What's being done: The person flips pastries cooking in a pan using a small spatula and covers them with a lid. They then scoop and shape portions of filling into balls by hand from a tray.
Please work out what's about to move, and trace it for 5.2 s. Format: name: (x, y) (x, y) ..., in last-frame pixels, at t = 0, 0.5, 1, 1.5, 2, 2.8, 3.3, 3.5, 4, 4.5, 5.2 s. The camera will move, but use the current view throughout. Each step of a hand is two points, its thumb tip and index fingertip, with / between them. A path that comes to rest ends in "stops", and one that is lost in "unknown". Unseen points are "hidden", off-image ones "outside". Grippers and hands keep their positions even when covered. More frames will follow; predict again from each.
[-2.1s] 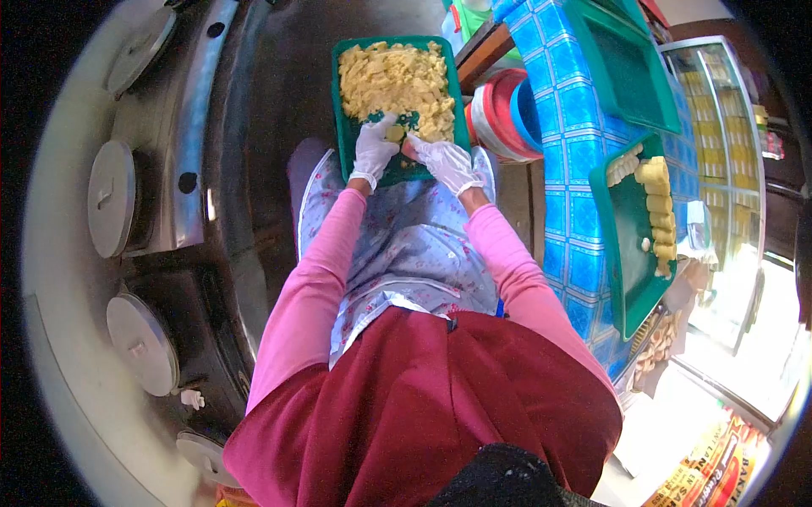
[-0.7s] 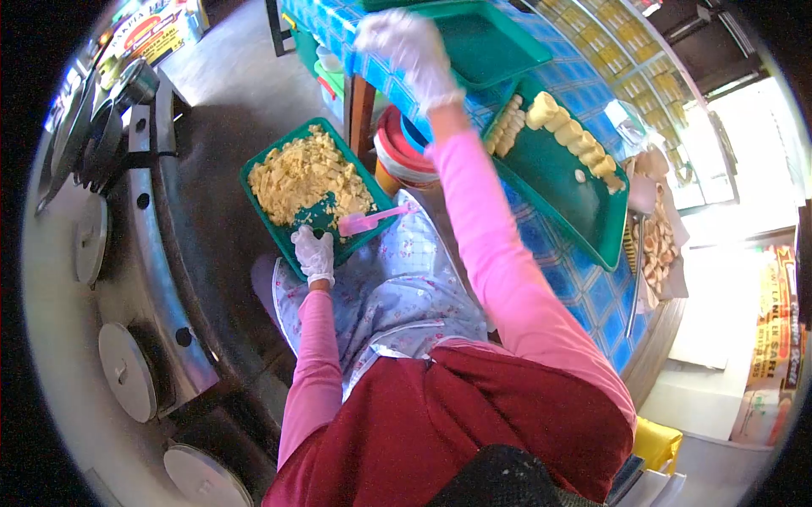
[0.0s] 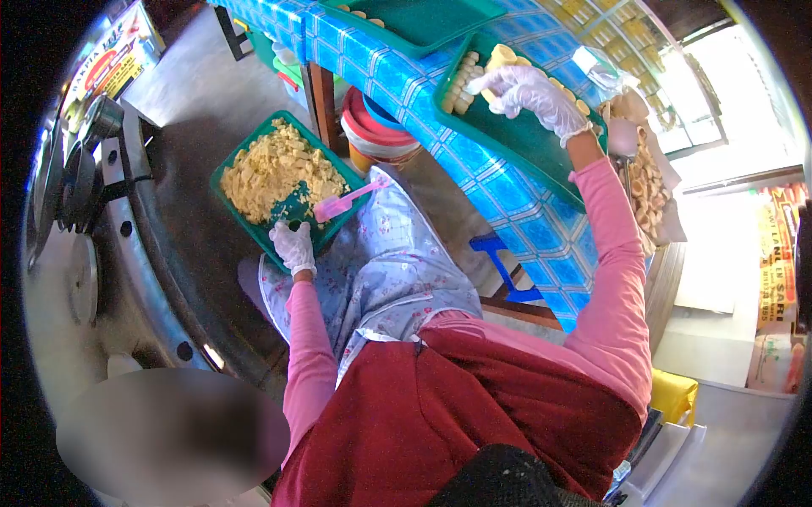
round yellow filling disc: (490, 94) (470, 85) (317, 201) (337, 163) (498, 27) hidden hidden hidden hidden hidden (320, 224)
right hand: (496, 103)/(480, 89) (475, 96)/(454, 77) (318, 211)/(307, 201) (340, 176)/(328, 151) (498, 29)/(488, 19) outside outside outside outside (305, 201)/(301, 198) (493, 10)/outside

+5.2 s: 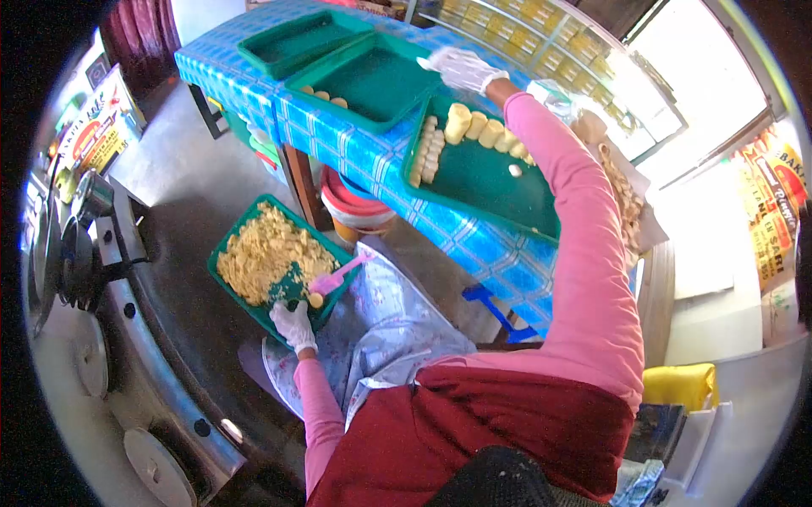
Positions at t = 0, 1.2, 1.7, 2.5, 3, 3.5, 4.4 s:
teal tray with three filling discs: (372, 81) (458, 65) (482, 81) (490, 82) stops
right hand: (442, 70)/(417, 61) (439, 79)/(435, 66) (469, 103)/(467, 99) (434, 93)/(425, 99) (344, 48)/(330, 40) (315, 62)/(313, 61) (556, 207)/(563, 200)

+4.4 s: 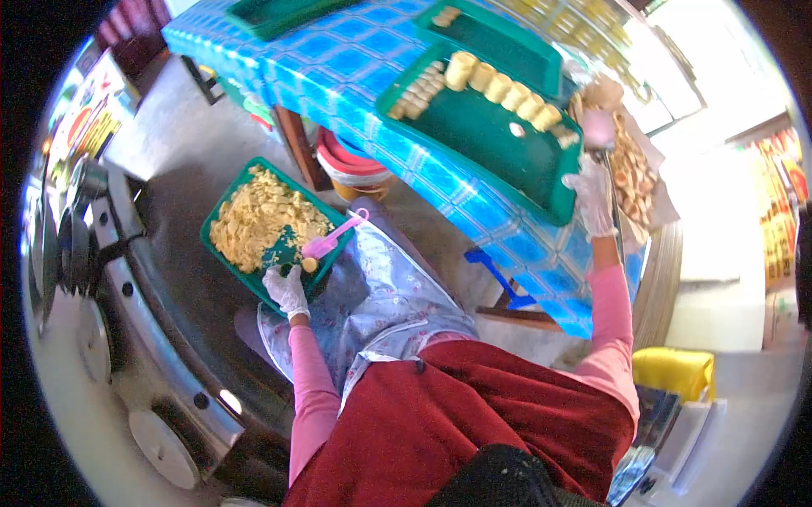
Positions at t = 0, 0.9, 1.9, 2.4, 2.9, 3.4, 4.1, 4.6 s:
large teal plastic tray: (289, 9) (290, 2) outside outside (311, 51) (311, 51) (234, 159) (302, 199)
left hand: (296, 268)/(280, 267) (293, 268)/(275, 267) (293, 268)/(277, 268) (295, 270)/(277, 269) (295, 269)/(278, 269) (294, 268)/(278, 269) (293, 270)/(277, 270) (282, 261)/(274, 255)
right hand: (565, 173)/(573, 167) (278, 19)/(271, 23) outside (347, 21)/(348, 17) (326, 124)/(326, 116) (320, 100)/(320, 95) (259, 83)/(259, 57) (374, 146)/(361, 111)

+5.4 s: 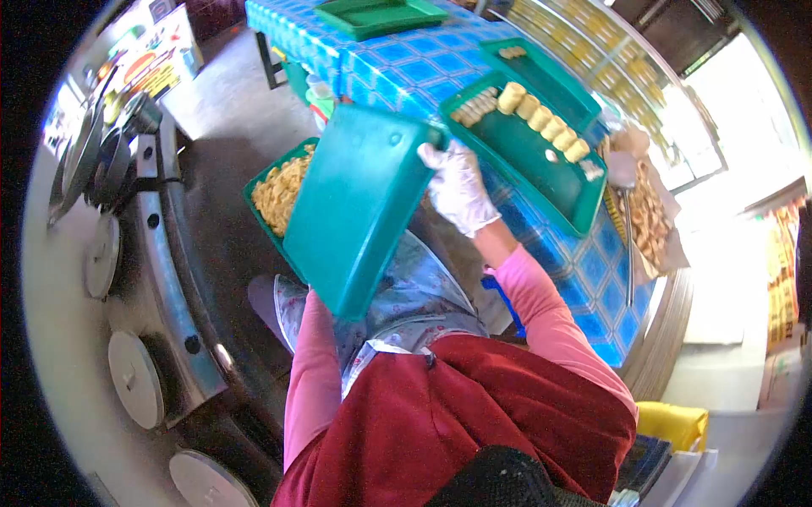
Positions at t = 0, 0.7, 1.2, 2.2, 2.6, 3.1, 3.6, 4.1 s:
large teal plastic tray: (359, 205) (399, 56) (411, 62) stops
light green plastic tray: (381, 14) (381, 14) (381, 14) (429, 5) (456, 9) (440, 6) (431, 4) (450, 10)
right hand: (422, 143)/(422, 129) (412, 94)/(412, 86) (399, 16)/(406, 17) outside (442, 14)/(445, 13) (430, 19)/(432, 19) (433, 6)/(436, 10) (426, 98)/(452, 100)

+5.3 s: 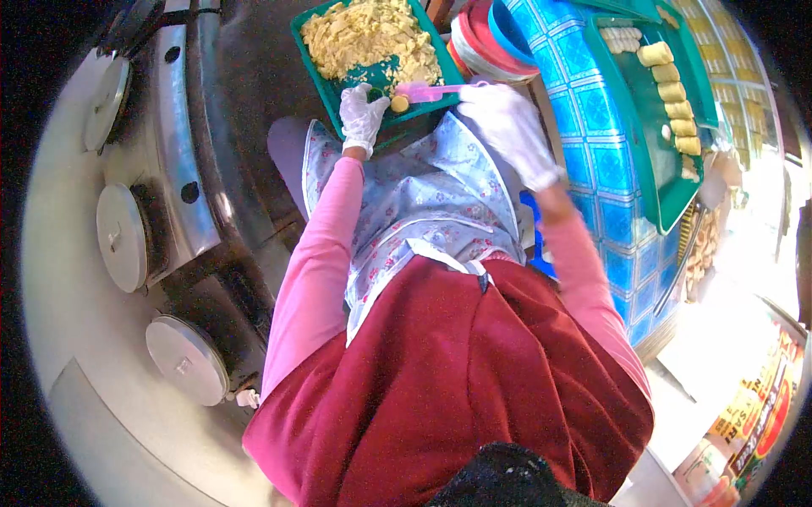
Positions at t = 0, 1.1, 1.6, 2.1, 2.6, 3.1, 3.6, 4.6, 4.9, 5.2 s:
pink plastic spatula: (435, 90) (435, 90) (435, 90) (435, 90) (435, 90) (435, 90) (419, 92) (390, 78) (405, 65) (377, 81)
small green ring mold: (374, 95) (371, 110) (371, 107) (362, 100) (367, 106) (370, 106) (391, 63) (379, 84) (383, 84) (372, 89)
round yellow filling disc: (400, 104) (409, 83) (432, 29) outside outside outside hidden hidden hidden hidden
left hand: (386, 101)/(369, 86) (380, 115)/(366, 101) (381, 109)/(368, 98) (374, 101)/(354, 92) (378, 109)/(360, 99) (380, 106)/(365, 96) (399, 77)/(388, 59) (393, 82)/(380, 76) (385, 86)/(373, 81) (387, 89)/(368, 76)
right hand: (470, 111)/(463, 104) (420, 69)/(394, 73) (401, 96)/(400, 89) (417, 9)/(409, 3) outside outside (429, 94)/(435, 95) (405, 95)/(404, 89) (419, 72)/(410, 46) (393, 85)/(379, 66)

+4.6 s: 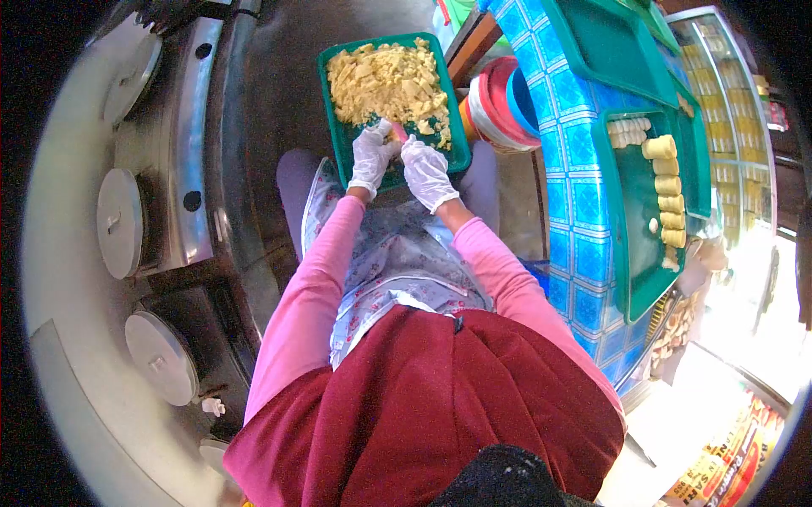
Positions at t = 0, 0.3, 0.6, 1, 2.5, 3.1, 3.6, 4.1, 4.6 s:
pink plastic spatula: (401, 134) (416, 126) (388, 135) (414, 157) (451, 150) (451, 150) (451, 150) (428, 143) (384, 126)
small green ring mold: (390, 137) (394, 136) (382, 138) (396, 135) (388, 141) (374, 152) (381, 124) hidden hidden
round yellow filling disc: hidden hidden hidden (396, 135) (388, 141) (376, 153) (383, 159) (390, 165) (390, 165)
left hand: (403, 138)/(392, 129) (395, 138)/(385, 130) (397, 141)/(381, 124) (395, 142)/(394, 126) (388, 149)/(385, 137) (378, 171)/(367, 157) (389, 128)/(375, 120) (401, 124)/(398, 111) (397, 134)/(385, 120)
right hand: (412, 153)/(412, 147) (429, 135)/(426, 107) (402, 141)/(393, 119) (424, 152)/(421, 144) (391, 139)/(396, 136) (374, 142)/(382, 135) (410, 148)/(409, 143) (437, 147)/(437, 133) (396, 130)/(394, 112)

